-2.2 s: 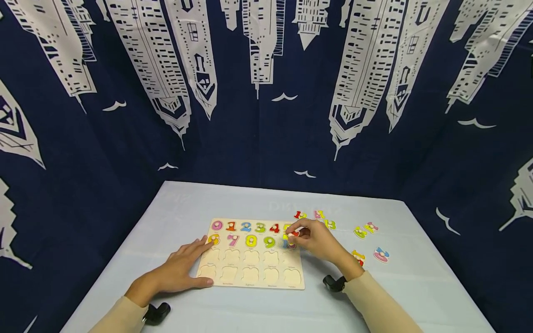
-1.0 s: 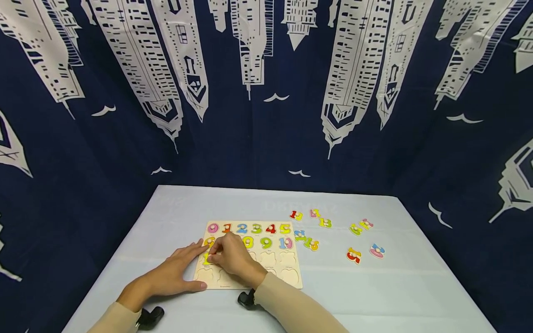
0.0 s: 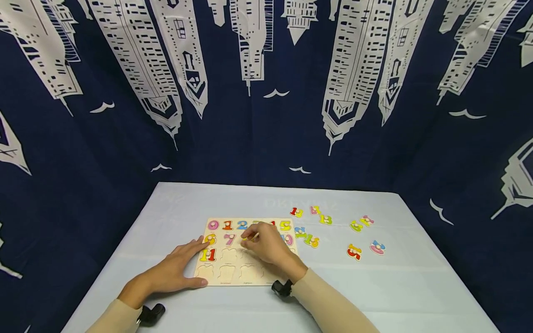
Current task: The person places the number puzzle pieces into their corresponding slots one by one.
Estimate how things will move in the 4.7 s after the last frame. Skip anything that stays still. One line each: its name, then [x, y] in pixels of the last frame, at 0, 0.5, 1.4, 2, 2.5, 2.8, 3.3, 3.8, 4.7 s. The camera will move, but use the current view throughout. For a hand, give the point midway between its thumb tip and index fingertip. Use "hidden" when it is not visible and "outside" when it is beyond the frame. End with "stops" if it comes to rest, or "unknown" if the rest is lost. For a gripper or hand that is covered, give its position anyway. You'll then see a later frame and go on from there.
green and blue number 12 piece: [301, 233] [301, 233] [300, 230] [288, 231] [254, 247] [239, 244] [232, 248] [230, 254] [229, 255]
right hand: [248, 242] [302, 227] [306, 229] [289, 230] [257, 245] [243, 246] [236, 249] [235, 253] [236, 257]

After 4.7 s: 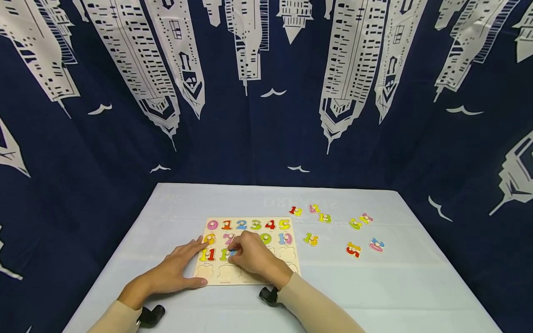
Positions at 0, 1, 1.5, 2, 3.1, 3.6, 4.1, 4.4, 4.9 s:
yellow and green number 13 piece: [325, 218] [325, 218] [325, 218] [325, 218] [318, 219] [275, 237] [255, 250] [246, 252] [245, 252]
right hand: [235, 256] [300, 232] [345, 231] [348, 227] [324, 218] [282, 235] [261, 249] [253, 250] [251, 251]

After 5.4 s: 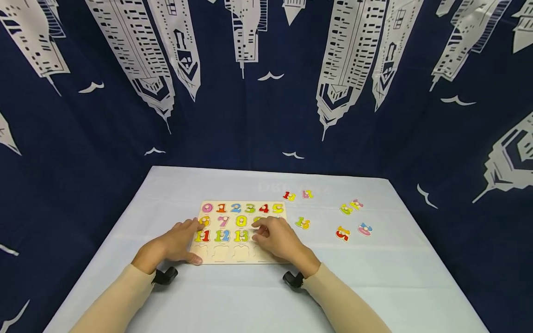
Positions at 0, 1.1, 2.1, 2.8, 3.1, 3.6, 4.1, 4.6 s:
pink and yellow number 14 piece: [357, 204] [355, 206] [351, 203] [282, 213] [282, 213] [288, 212] [276, 228] [270, 238]
right hand: [260, 232] [358, 207] [357, 203] [322, 210] [300, 212] [290, 215] [280, 232] [277, 243]

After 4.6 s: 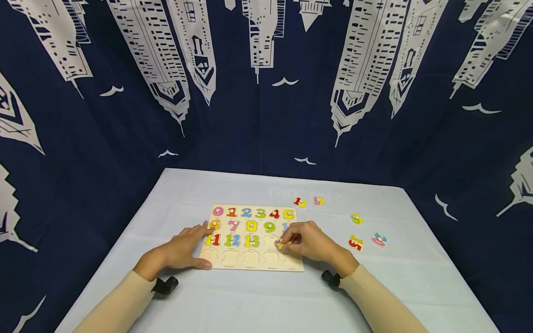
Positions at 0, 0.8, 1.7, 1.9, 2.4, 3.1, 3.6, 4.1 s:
pink and yellow number 14 piece: [281, 244] [281, 247] [280, 243] [276, 242] [271, 242] stops
right hand: [288, 249] [285, 249] [285, 243] [282, 242] [276, 242] [279, 242] [304, 237] [328, 232]

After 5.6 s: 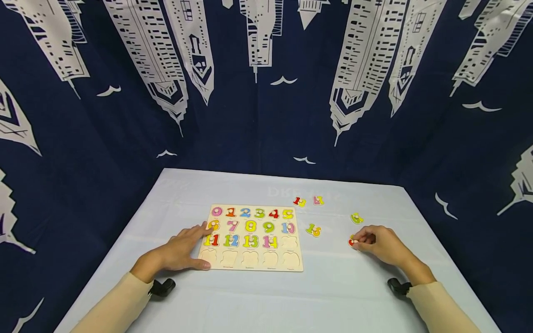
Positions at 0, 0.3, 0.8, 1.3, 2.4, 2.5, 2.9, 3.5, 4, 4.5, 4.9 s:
yellow and red number 15 piece: [354, 241] [352, 242] [336, 238] [307, 240] [289, 243] stops
right hand: [359, 244] [358, 244] [341, 240] [313, 242] [294, 243] [294, 244] [295, 244] [296, 245] [306, 241] [331, 230] [328, 230]

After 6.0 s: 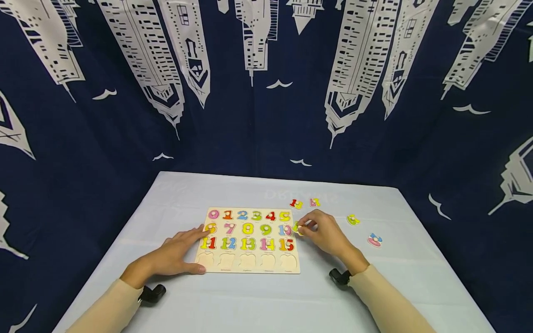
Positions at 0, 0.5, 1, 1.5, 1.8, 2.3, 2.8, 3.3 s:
green and yellow number 16 piece: [299, 228] [249, 244] [209, 262] [205, 261] stops
right hand: [304, 230] [254, 247] [216, 260] [210, 261] [211, 260] [233, 241] [281, 211] [311, 200]

